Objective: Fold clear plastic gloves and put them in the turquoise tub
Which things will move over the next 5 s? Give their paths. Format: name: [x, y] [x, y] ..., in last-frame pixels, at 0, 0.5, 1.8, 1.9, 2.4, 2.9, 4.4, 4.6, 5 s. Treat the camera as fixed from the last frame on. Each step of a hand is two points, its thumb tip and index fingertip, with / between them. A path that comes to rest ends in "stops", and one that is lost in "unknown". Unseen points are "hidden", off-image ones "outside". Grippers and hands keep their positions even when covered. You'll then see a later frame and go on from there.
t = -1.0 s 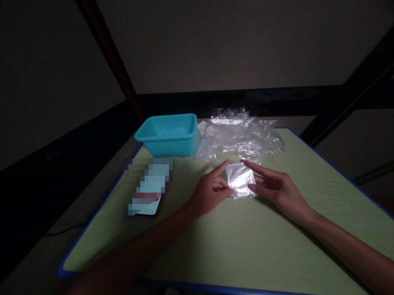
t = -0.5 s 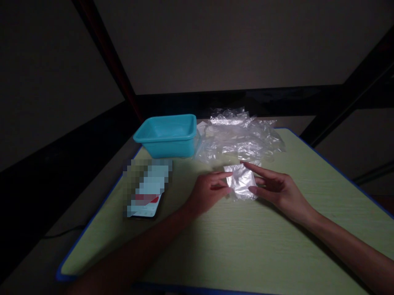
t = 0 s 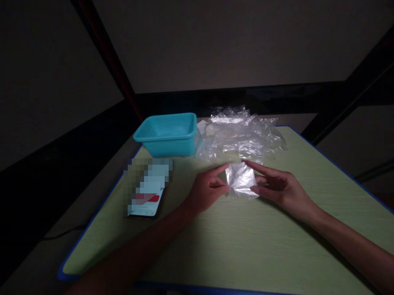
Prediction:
folded clear plastic glove: [241, 179] [241, 178] [242, 174] [242, 173] [245, 173] [244, 174] [264, 96] [298, 114] [301, 127]
turquoise plastic tub: [167, 134] [167, 134] [167, 134] [167, 134] [169, 134] [174, 139] [185, 133] [202, 177] [205, 187]
left hand: [231, 189]/[230, 163] [230, 188]/[234, 167] [179, 142]/[173, 141] [180, 142]/[173, 141] [179, 137]/[176, 144] [179, 149]/[183, 155] [180, 134]/[183, 145] [189, 181]/[193, 191] [178, 200]/[180, 223]
right hand: [251, 188]/[242, 161] [251, 187]/[244, 160] [248, 178]/[246, 157] [248, 177]/[246, 158] [251, 173]/[249, 160] [250, 176]/[247, 165] [267, 105]/[273, 91] [306, 120]/[310, 109] [316, 131]/[314, 122]

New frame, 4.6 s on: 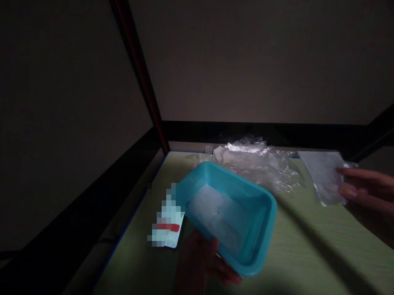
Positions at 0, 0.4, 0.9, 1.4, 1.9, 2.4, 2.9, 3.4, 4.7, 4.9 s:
folded clear plastic glove: [325, 176] [329, 190] [333, 197] [332, 203] [271, 207] [217, 211] [211, 219] [210, 219] stops
turquoise plastic tub: [224, 216] [229, 230] stops
left hand: [220, 231]/[219, 235] [210, 250]/[209, 270] [206, 222]/[200, 233] [210, 221]/[203, 231] [206, 216]/[200, 228] [186, 197]/[193, 192] [190, 196]/[199, 190] [192, 197]/[201, 190] stops
right hand: [334, 188]/[337, 173] [345, 203]/[341, 187] [350, 210]/[352, 194] [351, 218]/[352, 200] unknown

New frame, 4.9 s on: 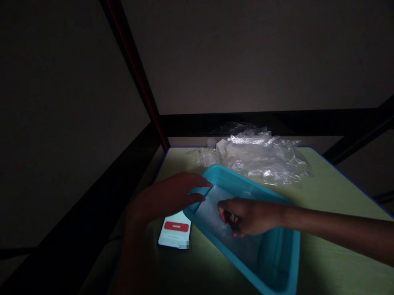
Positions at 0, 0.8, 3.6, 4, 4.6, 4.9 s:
folded clear plastic glove: [220, 220] [219, 223] [189, 157] stops
turquoise plastic tub: [243, 229] [242, 229] [238, 218] [234, 195] [224, 164] [199, 147]
left hand: [202, 198]/[209, 187] [202, 198]/[209, 186] [195, 189]/[208, 168] [197, 173]/[202, 158] [188, 149]/[185, 142] [164, 144]/[165, 141]
right hand: [239, 236]/[226, 227] [222, 227]/[213, 219] unknown

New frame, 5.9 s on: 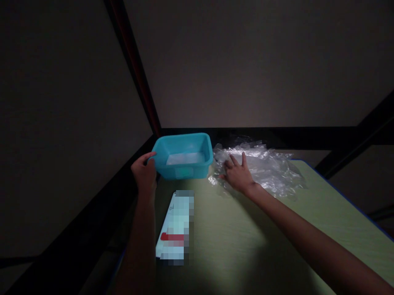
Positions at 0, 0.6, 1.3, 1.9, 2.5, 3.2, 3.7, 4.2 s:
turquoise plastic tub: [183, 157] [188, 165] [189, 166] [189, 166] [191, 169] stops
clear plastic glove: hidden hidden hidden hidden hidden [252, 182] [262, 186] [274, 214]
left hand: [153, 160]/[156, 153] [162, 164]/[166, 159] [165, 167]/[167, 163] [167, 166]/[167, 162] [198, 165]/[199, 154] [251, 186]/[249, 180] [258, 186]/[261, 182] [269, 224]/[274, 219]
right hand: [220, 173]/[222, 168] [220, 181]/[218, 172] [267, 180]/[270, 171] [238, 185]/[239, 172] [260, 199]/[256, 182] [259, 189]/[252, 176] [271, 194]/[278, 170] [288, 201]/[311, 173]

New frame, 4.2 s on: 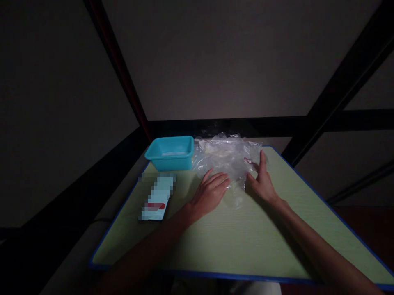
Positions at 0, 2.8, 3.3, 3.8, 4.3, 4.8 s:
clear plastic glove: [233, 182] [225, 196] [225, 198] [225, 198] [227, 198] [227, 203]
right hand: [245, 173]/[261, 150] [234, 192]/[228, 196] [234, 193]/[228, 195] [239, 184]/[233, 186] [240, 183]/[234, 183] [244, 182]/[239, 182]

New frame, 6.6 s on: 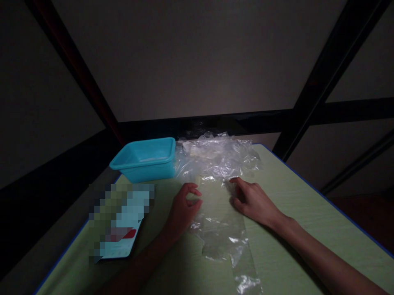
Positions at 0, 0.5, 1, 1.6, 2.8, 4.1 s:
clear plastic glove: [221, 220] [221, 214] [222, 219] [230, 209] [218, 202] [233, 217]
left hand: [200, 201]/[196, 190] [199, 200]/[196, 190] [204, 205]/[201, 192] [206, 204]/[202, 189] [191, 182]/[188, 190] [175, 177]/[197, 182]
right hand: [236, 199]/[227, 185] [239, 185]/[236, 175] [235, 187]/[239, 171] [253, 177]/[256, 160] [246, 178]/[245, 164] [261, 195]/[244, 177]

